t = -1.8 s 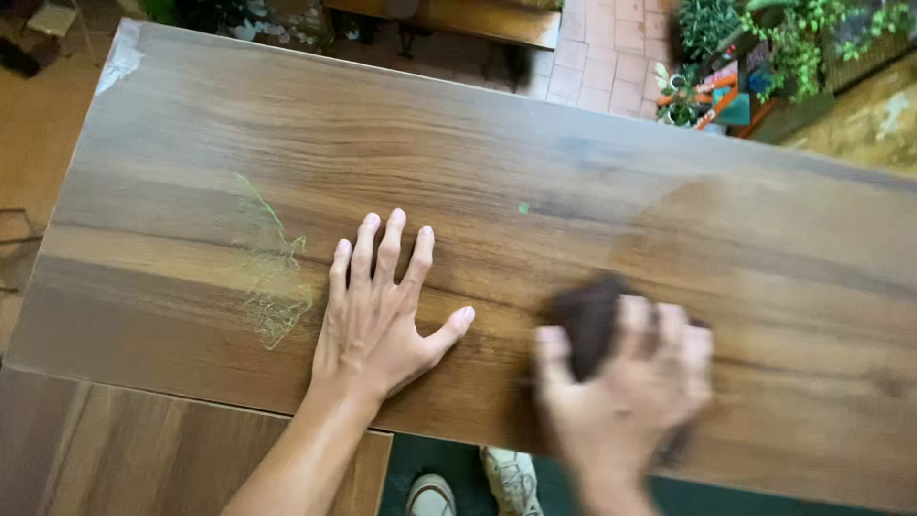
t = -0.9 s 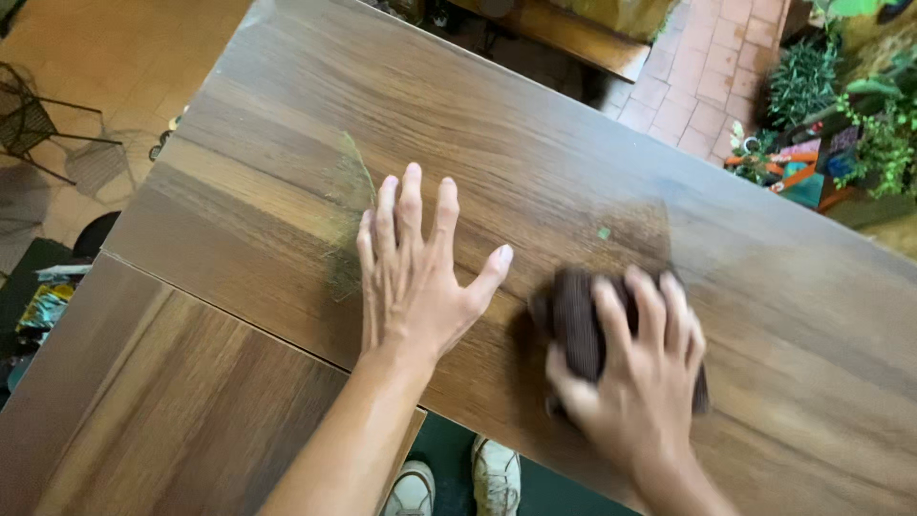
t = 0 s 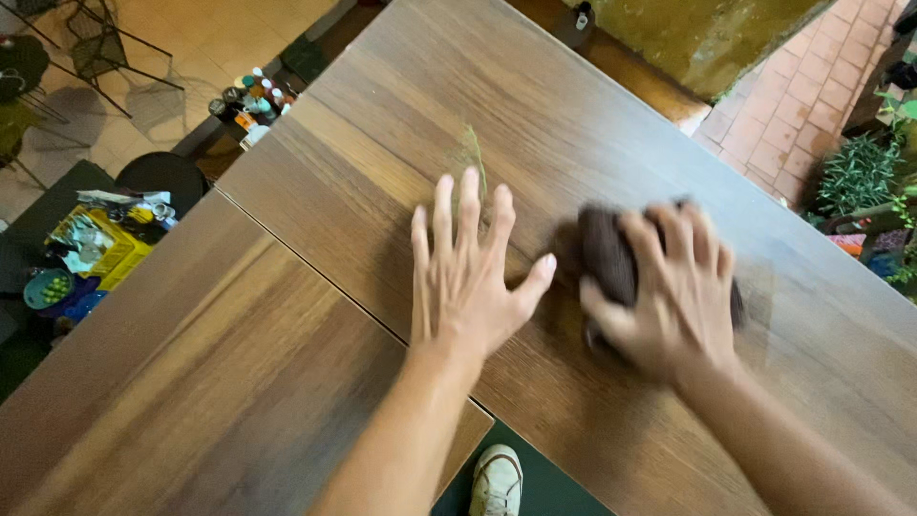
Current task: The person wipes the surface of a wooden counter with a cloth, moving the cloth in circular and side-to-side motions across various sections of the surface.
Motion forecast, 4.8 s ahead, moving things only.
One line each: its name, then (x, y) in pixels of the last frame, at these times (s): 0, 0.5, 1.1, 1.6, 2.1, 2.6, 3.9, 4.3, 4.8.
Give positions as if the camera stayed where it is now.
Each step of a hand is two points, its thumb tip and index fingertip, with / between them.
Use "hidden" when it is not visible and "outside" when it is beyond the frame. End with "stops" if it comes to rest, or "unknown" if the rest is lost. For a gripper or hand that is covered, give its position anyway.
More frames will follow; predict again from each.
dark brown cloth: (652, 277) (651, 296) (623, 256) (585, 179) (538, 106) (536, 191) (509, 185) (335, 275) (369, 192)
left hand: (543, 256)/(494, 185) (539, 277)/(493, 197) (497, 247)/(436, 184) (477, 231)/(412, 171) (429, 224)/(366, 174) (421, 216)/(354, 167) (350, 271)/(283, 223) (251, 277)/(187, 243) (237, 301)/(190, 275)
right hand: (584, 297)/(615, 223) (598, 338)/(604, 245) (583, 293)/(581, 215) (536, 205)/(539, 133) (490, 128)/(498, 57) (500, 249)/(469, 172) (485, 227)/(477, 135) (298, 329)/(274, 246) (322, 216)/(332, 143)

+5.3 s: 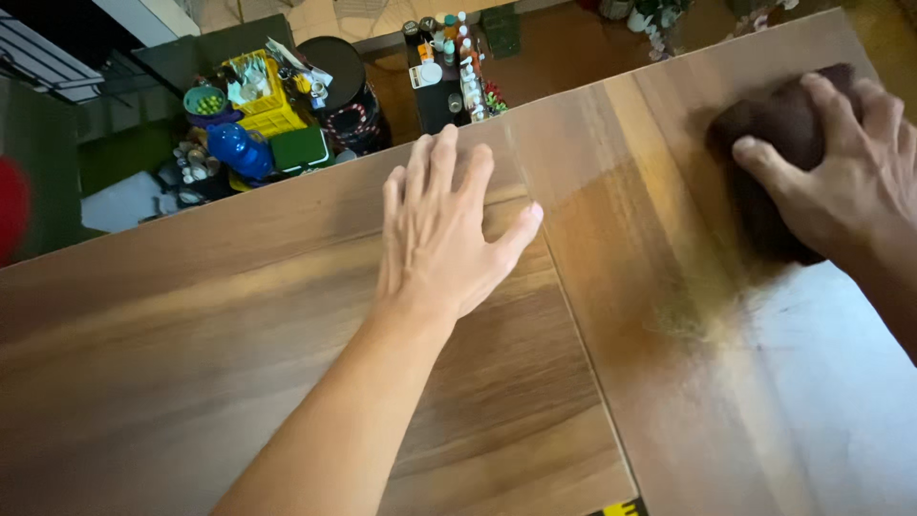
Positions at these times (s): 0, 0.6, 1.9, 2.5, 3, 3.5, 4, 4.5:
dark brown cloth: (795, 161) (769, 330) (371, 358) (349, 280) (537, 385) (404, 446) (299, 354) (460, 287)
left hand: (534, 210)/(487, 158) (547, 240)/(506, 185) (245, 376)/(178, 311) (173, 366)/(157, 300) (162, 384)/(120, 332) (169, 411)/(112, 354) (176, 413)/(99, 360) (103, 400)/(32, 344)
right hand: (739, 148)/(798, 80) (701, 370)/(716, 272) (323, 388)/(353, 294) (302, 289)/(355, 217) (474, 382)/(539, 311) (364, 467)/(378, 381) (245, 383)/(274, 294) (394, 273)/(450, 204)

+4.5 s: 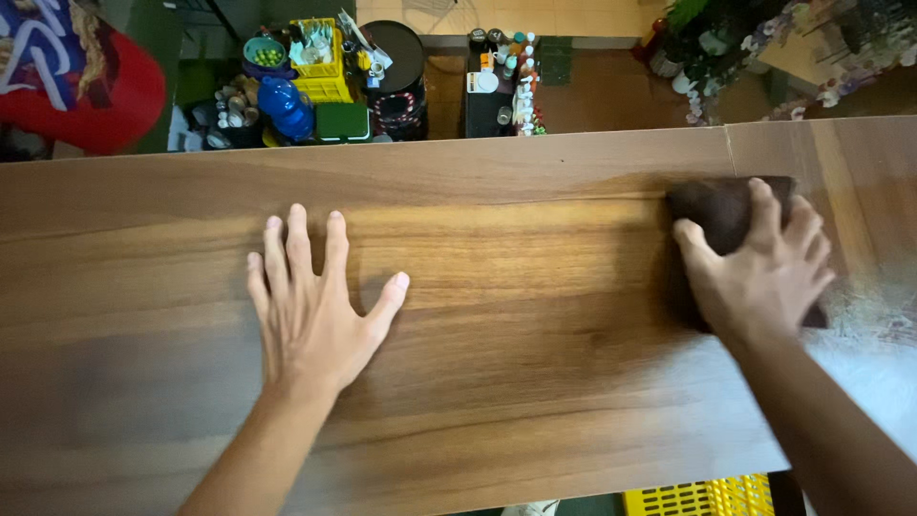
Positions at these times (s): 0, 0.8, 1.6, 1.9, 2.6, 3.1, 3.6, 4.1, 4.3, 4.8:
dark brown cloth: (742, 251) (677, 240) (612, 309) (482, 395) (564, 341) (509, 338) (553, 358) (349, 356) (445, 341) (331, 328)
left hand: (401, 279)/(338, 217) (375, 286)/(314, 221) (409, 298)/(352, 226) (439, 296)/(378, 221) (426, 332)/(383, 262) (270, 363)/(202, 296) (254, 364)/(190, 299) (248, 328)/(189, 284) (259, 318)/(216, 263) (223, 292)/(185, 232)
right hand: (678, 228)/(741, 181) (612, 211)/(682, 170) (555, 297)/(622, 251) (427, 449)/(459, 353) (509, 355)/(561, 280) (461, 327)/(515, 275) (492, 356)/(542, 290) (292, 365)/(346, 287) (390, 354)/(427, 282) (291, 323)/(346, 268)

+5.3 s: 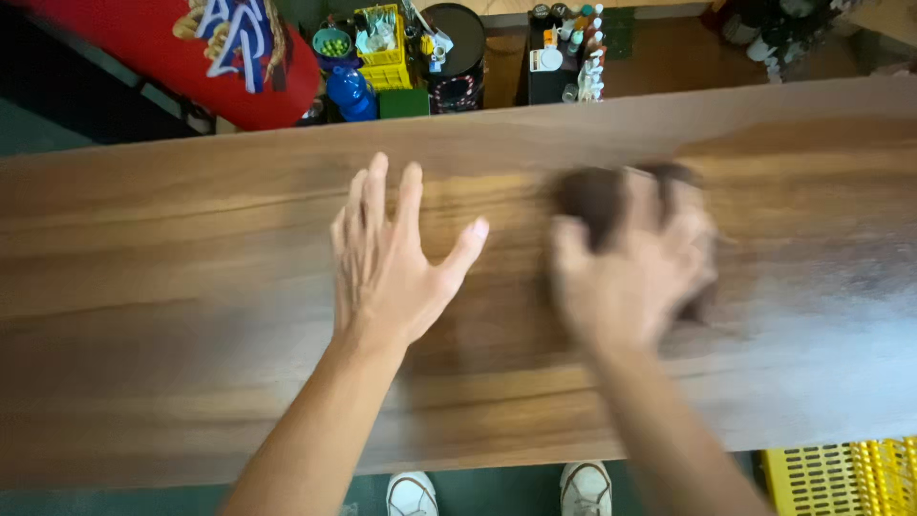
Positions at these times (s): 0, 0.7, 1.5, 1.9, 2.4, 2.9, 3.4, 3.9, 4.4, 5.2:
dark brown cloth: (630, 244) (778, 296) (690, 255) (771, 306) (485, 299) (642, 326) (542, 321) (547, 331) (619, 290) (447, 235)
left hand: (479, 225)/(415, 167) (550, 277)/(501, 220) (518, 268)/(453, 205) (503, 266)/(454, 207) (414, 267)/(359, 204) (371, 300)/(306, 240) (416, 267)/(367, 217) (417, 265)/(373, 215) (339, 258)/(294, 213) (257, 228)/(222, 165)
right hand: (574, 224)/(639, 180) (710, 299)/(760, 248) (653, 245)/(702, 203) (717, 317)/(746, 252) (434, 323)/(478, 254) (592, 310)/(655, 259) (490, 343)/(524, 269) (514, 315)/(566, 269) (581, 273)/(630, 233) (380, 223)/(447, 158)

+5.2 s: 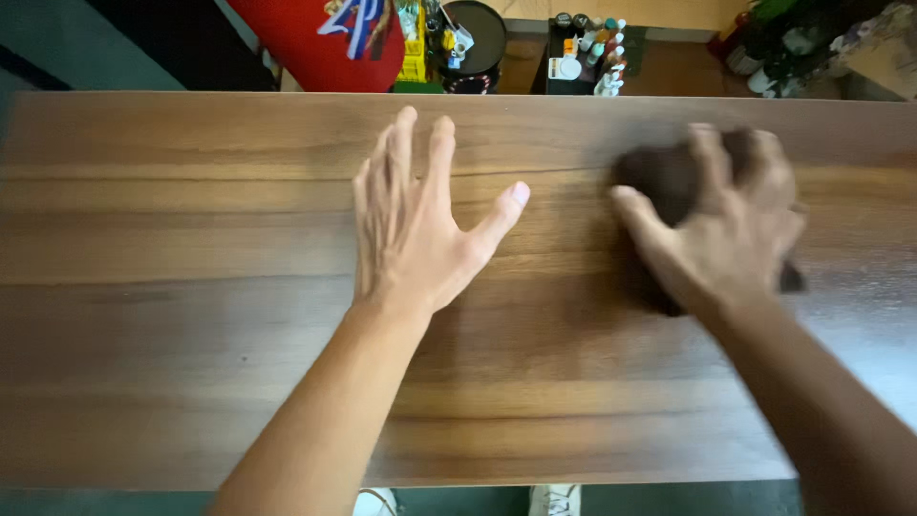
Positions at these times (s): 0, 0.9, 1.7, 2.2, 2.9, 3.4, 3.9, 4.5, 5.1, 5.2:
dark brown cloth: (699, 218) (696, 298) (591, 255) (695, 242) (528, 337) (423, 369) (581, 322) (577, 310) (406, 246) (483, 229)
left hand: (517, 190)/(446, 117) (538, 264)/(475, 189) (498, 221)/(424, 159) (448, 232)/(396, 169) (379, 265)/(334, 185) (435, 261)/(374, 167) (368, 264)/(322, 191) (278, 256)/(228, 175) (227, 199)/(214, 139) (227, 200)/(207, 144)
right hand: (617, 198)/(697, 133) (646, 273)/(698, 227) (544, 244)/(620, 182) (648, 220)/(700, 176) (464, 351)/(485, 271) (358, 359)/(394, 283) (515, 292)/(577, 261) (521, 287)/(580, 229) (368, 266)/(374, 192) (440, 228)/(467, 165)

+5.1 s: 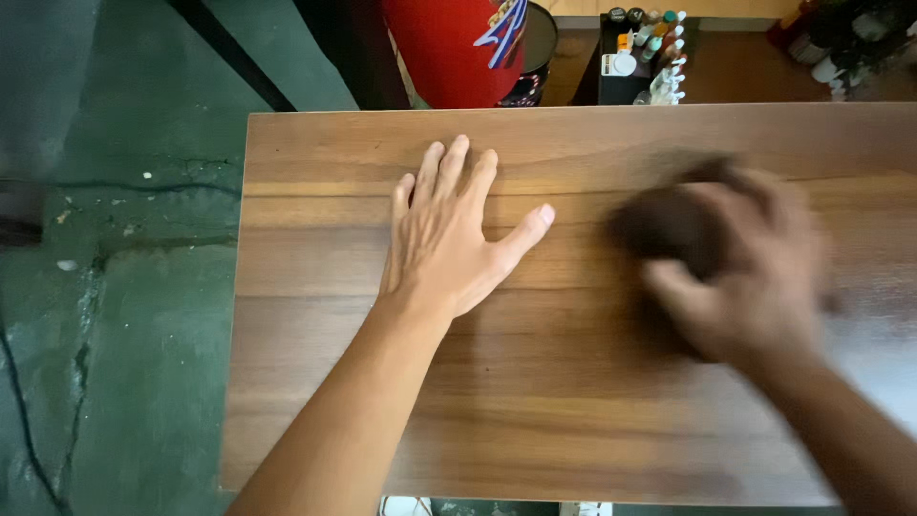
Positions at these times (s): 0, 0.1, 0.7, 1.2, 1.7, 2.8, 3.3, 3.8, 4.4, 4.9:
dark brown cloth: (709, 255) (785, 237) (637, 211) (563, 206) (637, 200) (302, 383) (452, 312) (577, 324) (542, 285) (655, 277)
left hand: (546, 209)/(494, 151) (537, 210)/(484, 155) (492, 201)/(445, 159) (470, 179)/(424, 146) (386, 187)/(344, 153) (290, 189)/(272, 144) (336, 207)/(313, 166) (432, 189)/(388, 155) (457, 205)/(404, 167) (540, 262)/(475, 193)
right hand: (653, 274)/(663, 201) (721, 237)/(758, 172) (565, 222)/(590, 152) (517, 167)/(583, 133) (578, 180)/(640, 134) (243, 406)/(261, 310) (404, 292)/(457, 253) (504, 333)/(531, 267) (469, 310)/(494, 223) (609, 268)/(664, 206)

